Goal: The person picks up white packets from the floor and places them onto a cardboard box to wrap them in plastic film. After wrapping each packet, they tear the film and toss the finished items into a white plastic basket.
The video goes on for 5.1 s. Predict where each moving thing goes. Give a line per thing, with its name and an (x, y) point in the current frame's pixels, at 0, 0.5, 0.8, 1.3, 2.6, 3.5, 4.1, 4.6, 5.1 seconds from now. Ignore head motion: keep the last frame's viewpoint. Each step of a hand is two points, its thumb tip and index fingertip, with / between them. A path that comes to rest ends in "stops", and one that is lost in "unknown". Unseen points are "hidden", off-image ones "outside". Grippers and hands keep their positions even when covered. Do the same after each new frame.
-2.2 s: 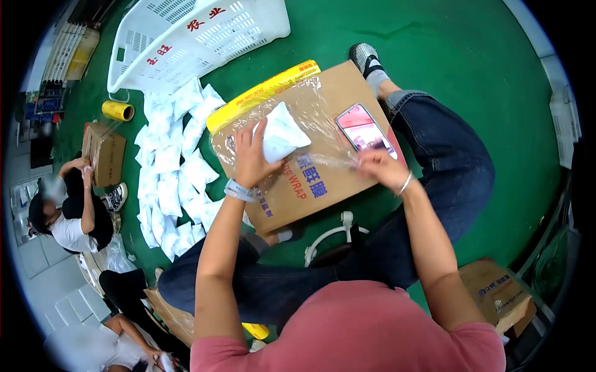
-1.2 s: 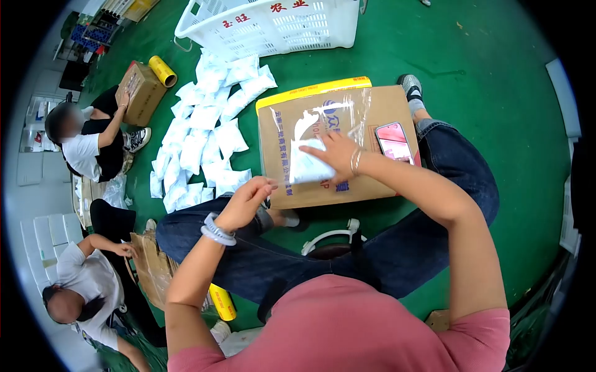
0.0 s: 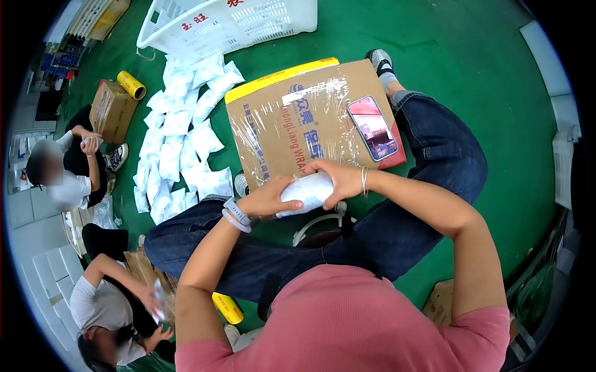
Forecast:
white packet: (305, 193) (307, 155) (311, 149) (295, 254) (339, 197) outside hidden hidden hidden
white packet: hidden hidden hidden hidden hidden hidden (166, 158) (168, 152) (251, 101)
left hand: (299, 202)/(294, 183) (296, 155)/(288, 136) (300, 174)/(297, 132) (273, 277)/(299, 236) (320, 216)/(309, 186) (189, 12)/(221, 11) (174, 167)/(171, 179) (180, 163)/(164, 159) (247, 124)/(234, 84)
right hand: (326, 205)/(308, 170) (299, 132)/(300, 129) (301, 114)/(300, 110) (305, 118)/(302, 112) (375, 195)/(344, 164) (315, 183)/(311, 179) (293, 209)/(285, 195) (273, 193)/(268, 181) (342, 152)/(355, 146)

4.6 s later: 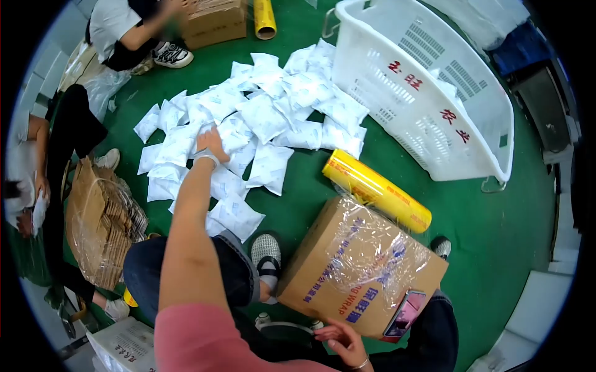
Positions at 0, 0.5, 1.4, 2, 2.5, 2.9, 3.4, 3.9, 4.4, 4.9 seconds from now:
white packet: (229, 137) (405, 283) (392, 295) (379, 274) (379, 272) (379, 275) (365, 300) (378, 338) (365, 309) (331, 348)
left hand: (226, 157)/(214, 131) (366, 273)/(409, 248) (348, 301)/(354, 284) (355, 308)/(358, 292) (360, 296)/(346, 281) (345, 278)/(337, 278) (325, 323)/(321, 326) (375, 319)/(369, 316) (380, 268)/(372, 264) (339, 331)/(331, 317)
right hand: (328, 341)/(328, 322) (381, 326)/(389, 325) (366, 300)/(383, 281) (372, 286)/(384, 251) (373, 284)/(384, 249) (370, 286)/(383, 251) (357, 309)/(367, 277) (356, 324)/(359, 304) (361, 316)/(379, 292) (336, 357)/(345, 322)

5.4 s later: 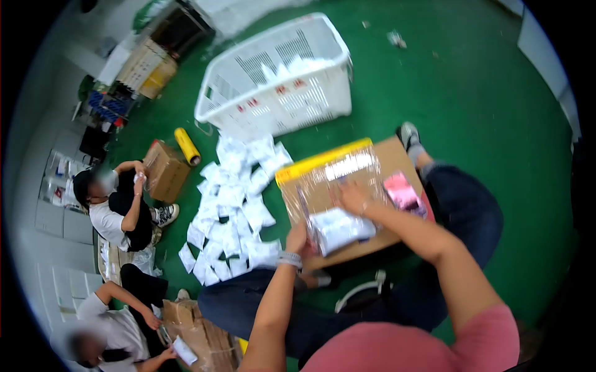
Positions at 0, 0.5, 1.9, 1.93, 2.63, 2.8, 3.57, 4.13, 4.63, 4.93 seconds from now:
white packet: (339, 229) (354, 224) (339, 290) (343, 284) (332, 235) (330, 233) (323, 228) hidden hidden hidden
white packet: (264, 253) (264, 253) (264, 253) (264, 253) (264, 253) (264, 253) (264, 253) (261, 251) (268, 192) (347, 181)
left hand: (306, 218)/(310, 231) (349, 246)/(347, 204) (300, 267)/(310, 266) (287, 265)/(295, 261) (341, 260)/(321, 245) (339, 264)/(313, 250) (290, 225)/(302, 226) (266, 243)/(250, 266) (287, 199)/(249, 187) (337, 200)/(328, 163)
right hand: (336, 204)/(337, 195) (338, 182)/(339, 180) (368, 271)/(351, 260) (371, 263)/(355, 253) (372, 219)/(341, 215) (368, 225)/(336, 224) (320, 222)/(328, 210) (363, 185)/(365, 164) (373, 221)/(385, 221) (401, 193)/(396, 197)

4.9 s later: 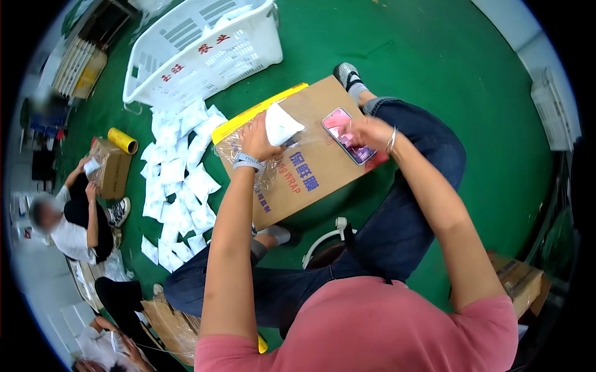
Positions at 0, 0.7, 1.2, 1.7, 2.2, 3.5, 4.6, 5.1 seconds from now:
white packet: (281, 126) (256, 140) (309, 207) (282, 176) (304, 219) (279, 285) (281, 243) (244, 201)
left hand: (276, 149)/(259, 111) (251, 199)/(248, 198) (305, 226)/(301, 220) (270, 162)/(265, 161) (301, 238)/(291, 213) (261, 299)/(283, 284) (260, 260)/(264, 236) (245, 235)/(221, 216)
right hand: (344, 129)/(339, 134) (278, 153)/(249, 133) (304, 218)/(284, 204) (299, 189)/(276, 160) (327, 227)/(302, 201) (292, 157)/(287, 148) (282, 236)/(267, 210) (299, 191)/(254, 193)

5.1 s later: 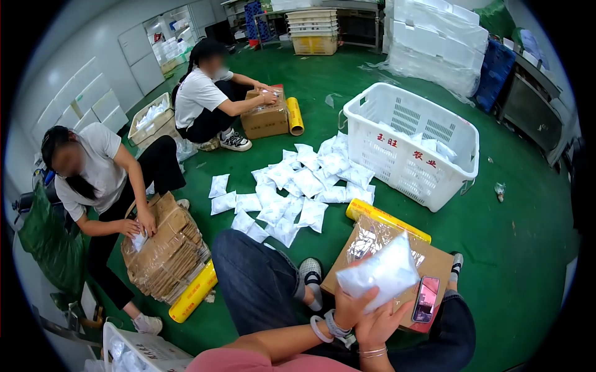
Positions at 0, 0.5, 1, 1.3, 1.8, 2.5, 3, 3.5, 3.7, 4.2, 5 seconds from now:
white packet: (380, 272) (357, 292) (439, 154) (426, 132) hidden hidden hidden hidden hidden hidden hidden
white packet: hidden hidden hidden hidden (312, 183) (393, 258) (385, 252) (359, 305) (375, 307) (360, 284) (366, 296)
left hand: (377, 290)/(368, 265) (364, 274)/(365, 267) (315, 213)/(304, 211) (285, 218)/(267, 200) (323, 194)/(314, 192) (383, 269)/(402, 244) (359, 269)/(356, 265) (356, 307)/(348, 306) (364, 312)/(360, 309) (370, 266)/(369, 264) (366, 288)/(369, 273)
right hand: (413, 299)/(389, 275) (370, 291)/(374, 282) (445, 154)/(437, 158) (422, 233)/(417, 228) (396, 295)/(408, 301) (400, 257)/(404, 254) (389, 275)/(393, 244) (363, 321)/(362, 291) (365, 319)/(358, 300) (362, 299)/(374, 265) (378, 283)/(381, 281)

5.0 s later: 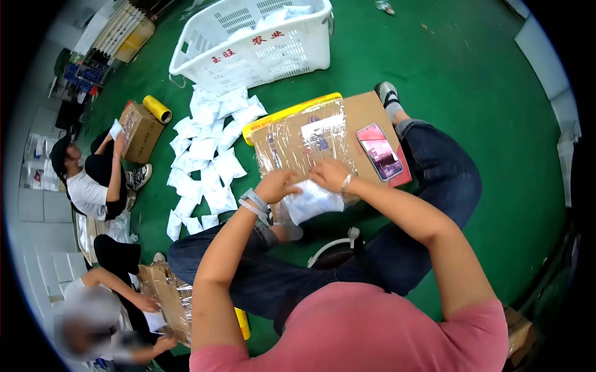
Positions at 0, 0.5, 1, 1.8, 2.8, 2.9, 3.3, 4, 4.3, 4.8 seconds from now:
white packet: (313, 200) (328, 193) (295, 295) (297, 250) (309, 196) (315, 194) (271, 61) hidden hidden hidden
white packet: (228, 166) (228, 166) (228, 166) (228, 166) (228, 166) (228, 166) (228, 166) (227, 162) (229, 163) (239, 139)
left hand: (303, 195)/(296, 178) (314, 212)/(318, 176) (270, 312)/(301, 283) (241, 221)/(246, 235) (319, 222)/(281, 199) (315, 223)/(292, 201) (239, 185)/(228, 188) (241, 165)/(215, 168) (220, 153)/(227, 160) (224, 133)/(230, 129)
right hand: (312, 179)/(315, 174) (316, 156)/(318, 151) (322, 166)/(323, 161) (307, 241)/(311, 219) (335, 191)/(306, 193) (335, 186)/(315, 196) (281, 56)/(287, 64) (339, 117)/(331, 100) (351, 95)/(345, 78) (350, 184)/(358, 172)

